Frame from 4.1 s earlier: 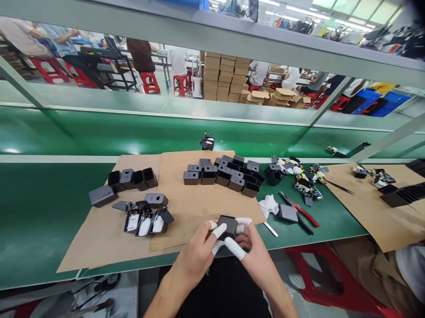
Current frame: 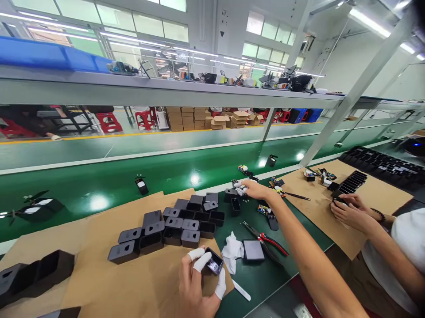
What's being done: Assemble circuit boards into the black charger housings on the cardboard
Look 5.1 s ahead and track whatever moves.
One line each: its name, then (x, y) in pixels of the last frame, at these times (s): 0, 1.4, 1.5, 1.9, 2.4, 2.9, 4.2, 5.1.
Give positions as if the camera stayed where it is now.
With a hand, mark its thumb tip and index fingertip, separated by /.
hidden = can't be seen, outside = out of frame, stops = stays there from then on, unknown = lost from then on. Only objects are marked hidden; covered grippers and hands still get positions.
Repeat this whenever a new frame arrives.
black charger housing: (212, 262) (164, 301) (161, 317) outside outside outside outside outside
green circuit board with white pad and plug cap: (240, 188) (207, 244) (194, 309) outside outside hidden hidden hidden
left hand: (211, 267)/(210, 256) (178, 292)/(169, 274) outside/(167, 295) outside outside outside outside outside
right hand: (236, 192)/(235, 187) (210, 226)/(193, 239) (198, 278)/(183, 278) outside outside unknown

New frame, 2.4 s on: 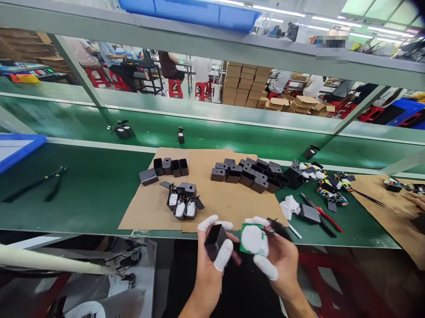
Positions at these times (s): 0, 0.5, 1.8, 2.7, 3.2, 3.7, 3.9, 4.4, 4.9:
black charger housing: (216, 242) (232, 265) stops
green circuit board with white pad and plug cap: (254, 239) (258, 273) (246, 262) (242, 259) (254, 256) (247, 255) (246, 254) (244, 253) (243, 253)
left hand: (229, 241)/(216, 223) (249, 271)/(236, 240) (251, 266)/(243, 242) (247, 267)/(241, 249) (249, 267)/(243, 242) (246, 269)/(245, 240) (247, 265)/(245, 241) (244, 259)/(243, 245) (244, 262)/(243, 241)
right hand: (253, 260)/(259, 225) outside/(264, 246) (247, 289)/(252, 247) (246, 282)/(245, 248) (259, 280)/(265, 248) (251, 278)/(255, 252) (249, 277)/(252, 247) (244, 275)/(245, 241) (244, 270)/(244, 241)

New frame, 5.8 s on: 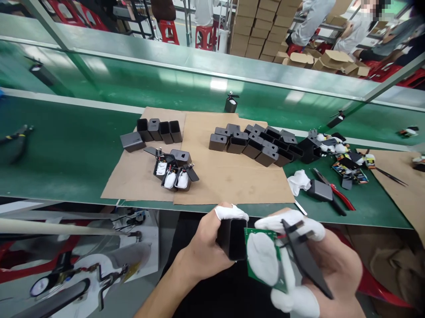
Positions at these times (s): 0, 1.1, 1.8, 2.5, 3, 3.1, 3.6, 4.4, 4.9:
green circuit board with white pad and plug cap: (265, 258) (244, 243) (248, 240) (263, 243) (252, 239) (250, 238) (246, 236) (245, 237) (230, 226)
left hand: (248, 246)/(245, 223) (250, 246)/(244, 224) (262, 252)/(250, 222) (256, 248)/(249, 218) (257, 249)/(250, 225) (256, 247)/(249, 227) (253, 242)/(247, 227) (256, 245)/(246, 230) (252, 252)/(248, 223)
right hand: (276, 302)/(288, 232) (246, 266)/(258, 227) (240, 271)/(247, 219) (268, 277)/(274, 228) (251, 260)/(259, 229) (250, 261)/(257, 228) (246, 259)/(251, 227) (240, 263)/(246, 225) (251, 272)/(250, 216)

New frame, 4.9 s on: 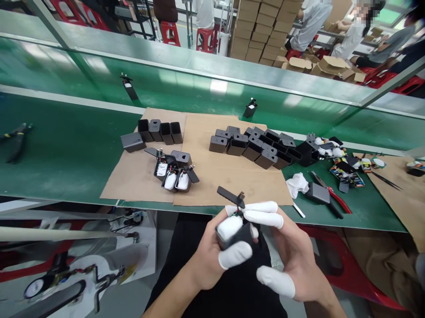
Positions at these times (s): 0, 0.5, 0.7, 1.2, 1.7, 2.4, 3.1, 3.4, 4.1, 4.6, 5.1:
black charger housing: (238, 238) (231, 242) (242, 219) (236, 210) (239, 216) (230, 193) (246, 194) stops
green circuit board with white pad and plug cap: (230, 228) (229, 221) (240, 200) hidden hidden (226, 181) (249, 191) (251, 193) (249, 190) (248, 194) (251, 194)
left hand: (252, 253)/(247, 225) (235, 234)/(242, 216) (239, 235)/(232, 197) (238, 217)/(223, 203) (239, 225)/(222, 208) (227, 201)/(228, 185) (221, 205)/(213, 183) (221, 204)/(214, 183) stops
right hand: (250, 274)/(249, 218) (240, 258)/(246, 224) (247, 241)/(253, 204) (248, 200)/(243, 189) (246, 202)/(243, 188) (228, 206)/(237, 182) (249, 201)/(250, 190) (250, 204)/(254, 194) (249, 203)/(252, 192) (248, 206)/(252, 195) (247, 207)/(249, 195)

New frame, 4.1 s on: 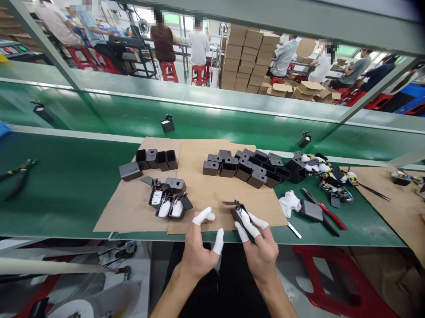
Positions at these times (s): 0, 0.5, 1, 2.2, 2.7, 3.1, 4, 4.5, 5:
black charger housing: (241, 218) (239, 220) (243, 220) (245, 213) (248, 212) (241, 213) (241, 213) (255, 217) (240, 216)
green circuit board with white pad and plug cap: (243, 215) (242, 218) (245, 218) (249, 208) (250, 211) (243, 209) (243, 211) (257, 201) (248, 206)
left hand: (216, 230)/(210, 210) (217, 230)/(211, 210) (217, 229)/(211, 209) (216, 228)/(210, 209) (215, 227)/(210, 209) (215, 228)/(210, 210) (215, 228)/(210, 209) (216, 227)/(211, 210) (227, 235)/(217, 209)
right hand: (244, 228)/(244, 217) (244, 231)/(244, 220) (242, 233)/(242, 221) (251, 221)/(251, 207) (252, 220)/(245, 210) (248, 223)/(240, 213) (243, 223)/(237, 214) (262, 215)/(251, 208) (245, 218)/(251, 209)

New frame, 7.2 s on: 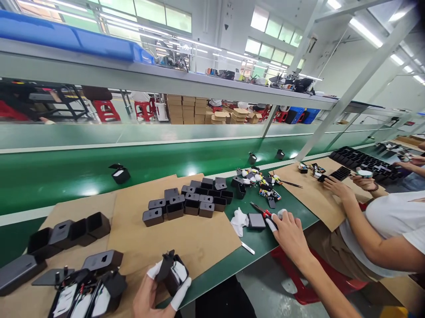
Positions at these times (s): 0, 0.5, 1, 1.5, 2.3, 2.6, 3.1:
black charger housing: (173, 275) (175, 278) outside outside (161, 306) outside (169, 286)
green circuit board with white pad and plug cap: (178, 270) (180, 274) outside outside (171, 298) (175, 302) (184, 254)
red and black pliers: (267, 216) (274, 214) (239, 295) (218, 315) (201, 291) (211, 283) (213, 252)
left hand: (185, 282)/(166, 265) (184, 281)/(171, 265) outside/(155, 299) outside/(153, 317) (152, 317)/(164, 298) outside/(153, 313) (184, 282)/(172, 273)
right hand: (278, 224)/(271, 221) (280, 219)/(278, 222) (250, 303)/(237, 300) outside (203, 295)/(214, 291) (219, 277)/(224, 277) (215, 253)/(226, 253)

